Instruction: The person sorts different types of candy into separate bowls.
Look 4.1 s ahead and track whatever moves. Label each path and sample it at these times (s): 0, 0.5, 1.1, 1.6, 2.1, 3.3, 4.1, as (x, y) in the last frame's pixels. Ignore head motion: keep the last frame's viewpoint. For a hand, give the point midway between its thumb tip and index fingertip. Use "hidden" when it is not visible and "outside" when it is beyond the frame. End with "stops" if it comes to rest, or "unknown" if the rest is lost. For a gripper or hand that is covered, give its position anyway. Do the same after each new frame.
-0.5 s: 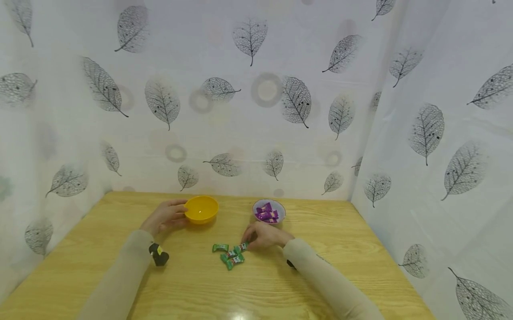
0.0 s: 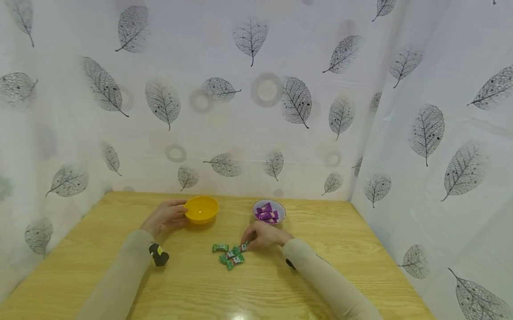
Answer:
green wrapped candy: (240, 248) (238, 246) (226, 227) (217, 215) (210, 209) (202, 213) (202, 213)
right hand: (244, 248) (242, 244) (230, 226) (220, 216) (213, 210) (224, 221) (235, 249)

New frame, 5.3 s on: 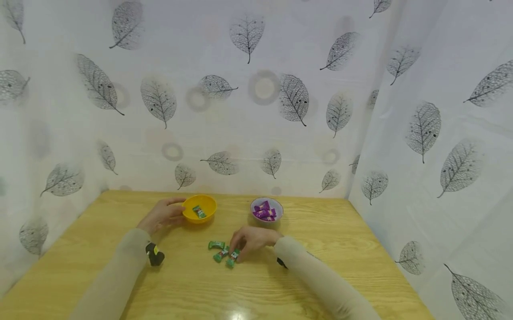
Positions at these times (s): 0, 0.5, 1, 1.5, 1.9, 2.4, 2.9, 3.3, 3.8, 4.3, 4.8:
green wrapped candy: (233, 258) (231, 249) (225, 227) (215, 216) (210, 213) (206, 208) hidden hidden hidden hidden hidden
right hand: (233, 259) (232, 250) (224, 230) (214, 220) (210, 216) (208, 210) (206, 209) (210, 209) (212, 218) (219, 236) (225, 250)

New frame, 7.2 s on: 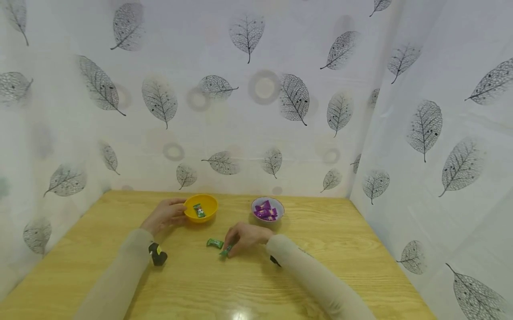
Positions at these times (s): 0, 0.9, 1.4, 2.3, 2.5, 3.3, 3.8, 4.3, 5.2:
green wrapped candy: (226, 252) (220, 238) (218, 223) (210, 206) (211, 206) (203, 214) stops
right hand: (226, 254) (222, 239) (214, 226) (208, 209) (208, 209) (210, 210) (213, 220) (215, 240) (215, 246)

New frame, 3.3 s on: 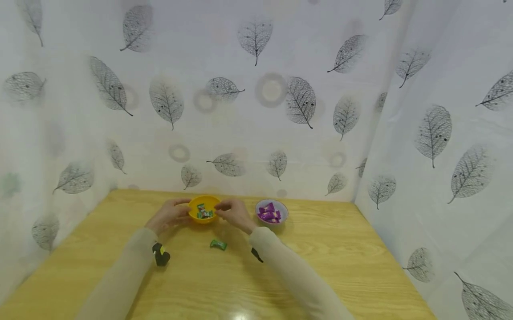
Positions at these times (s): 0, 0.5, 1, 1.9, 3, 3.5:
green wrapped candy: (218, 244) (218, 244) (218, 244) (218, 245) (217, 237) (215, 222)
right hand: (215, 211) (217, 221) (219, 241) (219, 247) (217, 241) (215, 223)

